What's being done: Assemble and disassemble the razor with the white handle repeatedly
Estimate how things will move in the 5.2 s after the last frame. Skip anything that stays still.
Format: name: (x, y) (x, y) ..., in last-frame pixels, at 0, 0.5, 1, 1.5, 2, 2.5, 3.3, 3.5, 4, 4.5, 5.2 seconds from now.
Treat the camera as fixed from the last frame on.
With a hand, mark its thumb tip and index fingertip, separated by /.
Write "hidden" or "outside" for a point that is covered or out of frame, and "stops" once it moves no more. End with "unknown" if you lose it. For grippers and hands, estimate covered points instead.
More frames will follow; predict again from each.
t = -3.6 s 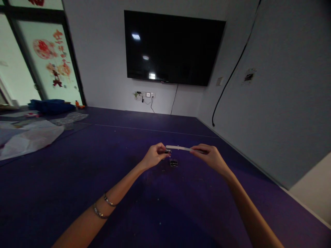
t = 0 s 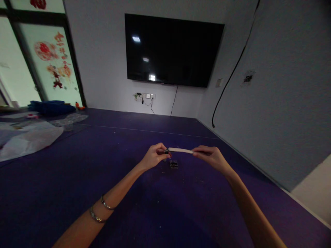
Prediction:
pale toothbrush: (188, 151) (189, 150) (189, 151) (188, 150) (187, 151) (186, 152) (191, 143) (185, 151) (178, 158) (175, 163) (174, 165)
left hand: (172, 157)/(166, 154) (172, 156)/(167, 154) (172, 157)/(167, 154) (172, 157)/(167, 154) (171, 158)/(166, 156) (172, 159)/(167, 156) (169, 151)/(164, 151) (165, 150)/(161, 150) (163, 147)/(166, 151) (165, 150)/(166, 153) (166, 152)/(167, 155)
right hand: (194, 154)/(191, 154) (195, 153)/(193, 153) (195, 154)/(193, 153) (194, 153)/(192, 152) (193, 153)/(191, 153) (193, 154)/(191, 154) (191, 149)/(190, 149) (185, 156)/(185, 156) (178, 163)/(176, 154) (175, 168)/(174, 158) (174, 170)/(173, 160)

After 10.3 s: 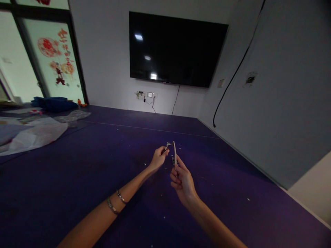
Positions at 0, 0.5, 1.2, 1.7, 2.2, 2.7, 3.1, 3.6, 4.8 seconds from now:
pale toothbrush: (175, 160) (174, 160) (174, 160) (174, 159) (179, 153) (187, 148) (183, 151) (182, 152) (182, 153)
white and black razor handle: (164, 151) (163, 152) (162, 151) (163, 152) (161, 151) (163, 150) (163, 151) (165, 152) (169, 161)
left hand: (169, 151)/(168, 153) (169, 151)/(167, 154) (168, 151)/(167, 154) (169, 152)/(168, 154) (167, 148)/(168, 150) (169, 151)/(167, 152) (168, 151)/(169, 152) (170, 151)/(170, 154) (172, 153)/(173, 158)
right hand: (175, 166)/(175, 156) (173, 165)/(174, 156) (173, 166)/(173, 156) (173, 165)/(174, 155) (179, 157)/(177, 152) (187, 152)/(186, 153) (187, 152)/(185, 157) (185, 153)/(184, 158) (185, 154)/(185, 160)

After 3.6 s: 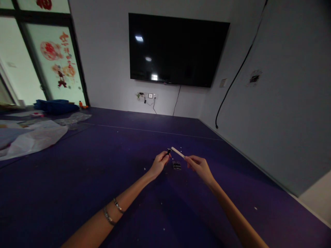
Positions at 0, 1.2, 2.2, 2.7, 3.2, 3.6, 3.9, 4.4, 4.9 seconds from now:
pale toothbrush: (183, 156) (183, 157) (177, 157) (172, 158) (171, 161) (171, 161) (172, 160) (172, 165) (173, 162)
white and black razor handle: (165, 156) (169, 166) (165, 157) stops
right hand: (186, 158)/(185, 163) (186, 159)/(186, 164) (177, 159)/(175, 160) (170, 164)/(170, 166) (170, 165)/(169, 171) (170, 166)/(168, 170) (170, 166)/(168, 170) (172, 168)/(171, 173) (172, 166)/(172, 171)

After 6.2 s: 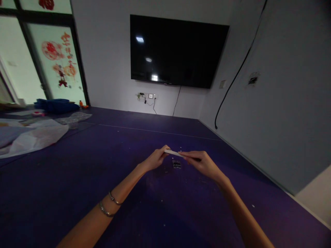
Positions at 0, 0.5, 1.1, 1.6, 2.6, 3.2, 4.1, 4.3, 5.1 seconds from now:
pale toothbrush: (181, 156) (184, 155) (187, 158) (182, 153) (181, 159) (184, 159) (187, 155) (188, 154) (172, 178)
white and black razor handle: (163, 153) (164, 152) (165, 151) (163, 166) (166, 170) (168, 168) (165, 161) (162, 152) (163, 155)
left hand: (170, 155)/(172, 154) (170, 153)/(173, 154) (170, 153)/(171, 155) (169, 163)/(167, 161) (173, 169)/(170, 167) (174, 167)/(171, 166) (172, 159)/(169, 157) (168, 153)/(166, 151) (169, 154)/(168, 152)
right hand: (186, 159)/(179, 153) (190, 157)/(182, 152) (191, 160)/(184, 156) (185, 156)/(180, 151) (183, 160)/(179, 156) (186, 161)/(182, 157) (189, 158)/(186, 155) (188, 156)/(186, 156) (171, 172)/(173, 172)

